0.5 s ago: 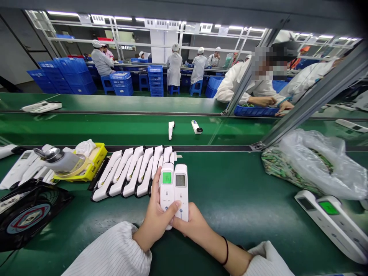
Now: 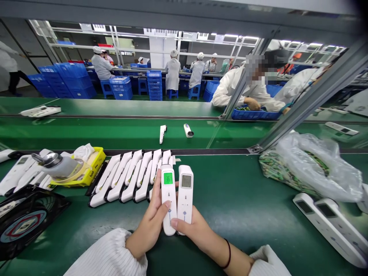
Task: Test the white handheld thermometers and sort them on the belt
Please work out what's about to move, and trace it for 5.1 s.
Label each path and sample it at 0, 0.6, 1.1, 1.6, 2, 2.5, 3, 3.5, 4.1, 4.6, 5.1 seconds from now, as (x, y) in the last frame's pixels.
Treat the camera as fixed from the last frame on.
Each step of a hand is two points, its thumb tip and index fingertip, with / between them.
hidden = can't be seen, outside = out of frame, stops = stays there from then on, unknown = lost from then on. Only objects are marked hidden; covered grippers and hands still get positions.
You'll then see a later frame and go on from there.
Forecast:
white handheld thermometer: (168, 198) (161, 198) (161, 198) (151, 172) (177, 124) (165, 127) stops
white handheld thermometer: (185, 196) (179, 196) (179, 199) (169, 186) (170, 124) (158, 130) stops
white handheld thermometer: (163, 133) (163, 133) (163, 133) (163, 133) (130, 129) (128, 130) (139, 126) (167, 204) (167, 211) (164, 207) (163, 202)
white handheld thermometer: (188, 130) (188, 130) (188, 130) (188, 130) (188, 130) (142, 119) (163, 130) (210, 201) (218, 194) (211, 184) (205, 185)
left hand: (169, 197)/(158, 172) (164, 195)/(154, 170) (164, 195)/(155, 170) (165, 181)/(155, 157) (140, 134)/(138, 130) (134, 133)/(133, 133) (150, 136)/(144, 125) (174, 196)/(177, 197) (172, 198)/(165, 177) (174, 201)/(171, 185) (172, 205)/(169, 187)
right hand: (170, 221)/(163, 206) (179, 205)/(174, 210) (182, 205)/(174, 193) (177, 194)/(169, 180) (183, 137)/(183, 137) (149, 134)/(156, 133) (176, 120)/(174, 127) (202, 168)/(199, 171) (202, 175)/(198, 179) (197, 183)/(197, 184) (198, 191)/(192, 196)

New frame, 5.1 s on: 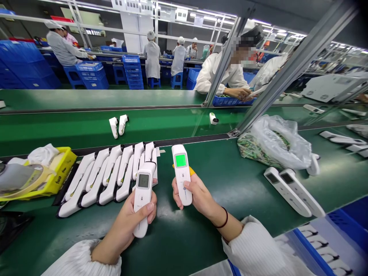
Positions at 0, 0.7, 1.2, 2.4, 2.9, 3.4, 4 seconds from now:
white handheld thermometer: (143, 199) (141, 194) (136, 195) (144, 195) (148, 195) (149, 197) (146, 193)
white handheld thermometer: (182, 175) (170, 184) (151, 193) (159, 194) (162, 192) (160, 194) (156, 194)
left hand: (155, 199)/(152, 180) (156, 197)/(151, 179) (155, 198)/(147, 180) (161, 202)/(151, 183) (147, 197)/(146, 174) (149, 197)/(149, 174) (145, 194)/(143, 173)
right hand: (181, 180)/(176, 186) (170, 192)/(166, 194) (154, 211)/(158, 217) (147, 222)/(152, 223) (153, 222)/(147, 201) (153, 224)/(145, 206) (162, 201)/(160, 213)

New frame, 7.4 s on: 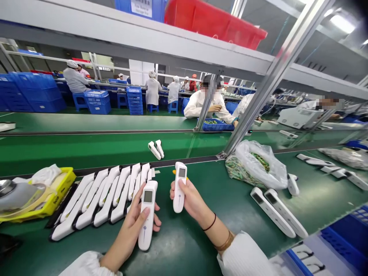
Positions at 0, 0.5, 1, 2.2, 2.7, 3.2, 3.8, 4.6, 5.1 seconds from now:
white handheld thermometer: (147, 215) (146, 220) (145, 218) (150, 213) (149, 213) (148, 214) (139, 210) (141, 212) (142, 214)
white handheld thermometer: (179, 186) (180, 193) (179, 194) (166, 202) (167, 202) (167, 201) (165, 198) (154, 210) (155, 212)
left hand: (150, 204)/(142, 185) (150, 204)/(144, 188) (150, 205)/(144, 188) (152, 213)/(141, 188) unknown
right hand: (180, 179)/(178, 182) (177, 183)/(174, 193) (174, 189)/(176, 192) (166, 209)/(161, 207) (166, 207)/(161, 206) (166, 204)/(161, 205) (163, 205)/(160, 210) (152, 230)/(147, 232) (147, 240)/(151, 246)

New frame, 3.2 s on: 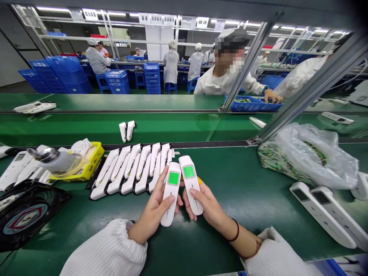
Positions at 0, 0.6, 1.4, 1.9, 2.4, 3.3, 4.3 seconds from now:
white handheld thermometer: (171, 193) (161, 188) (164, 191) (165, 193) (167, 192) (169, 191) (166, 186)
white handheld thermometer: (191, 185) (190, 181) (179, 192) (180, 194) (181, 192) (185, 193) (182, 190)
left hand: (174, 192)/(166, 167) (171, 186)/(157, 164) (177, 194)/(153, 166) (178, 195)/(156, 168) (179, 195)/(157, 168) (170, 191)/(159, 168) (168, 191)/(152, 169)
right hand: (189, 186)/(183, 186) (186, 187)/(182, 191) (174, 209)/(169, 209) (169, 216)/(172, 220) (166, 217)/(165, 213) (173, 209)/(176, 218) (184, 201)/(173, 189)

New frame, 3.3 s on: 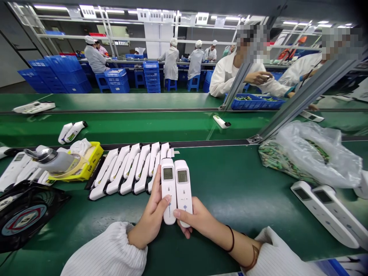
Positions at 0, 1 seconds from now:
right hand: (172, 209)/(175, 218) (183, 201)/(172, 189)

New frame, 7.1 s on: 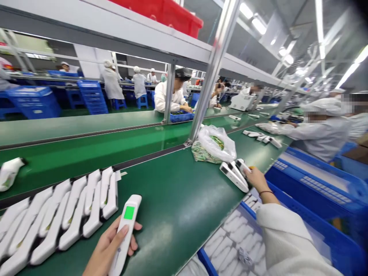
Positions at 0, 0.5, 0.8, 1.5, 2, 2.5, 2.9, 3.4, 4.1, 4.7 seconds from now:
white handheld thermometer: (125, 234) (114, 237) (112, 231) (109, 231) (113, 231) (116, 236) (115, 239) (112, 227) (113, 224) (114, 224)
white handheld thermometer: (244, 169) (234, 169) stops
left hand: (131, 222)/(138, 227) (117, 220)/(117, 199) (115, 227)/(107, 199) (111, 233)/(101, 201) (112, 232)/(103, 201) (118, 229)/(113, 201) (115, 221)/(112, 201) (109, 227)/(98, 202) (107, 226)/(97, 201) (108, 225)/(102, 200)
right hand: (244, 169)/(245, 170) (234, 154)/(234, 155) (178, 157)/(175, 154) (135, 200)/(131, 203) (136, 201)/(134, 207) (135, 204)/(135, 209) (137, 204)/(137, 209) (104, 254)/(119, 258) (106, 252)/(111, 254) (105, 247)/(108, 255)

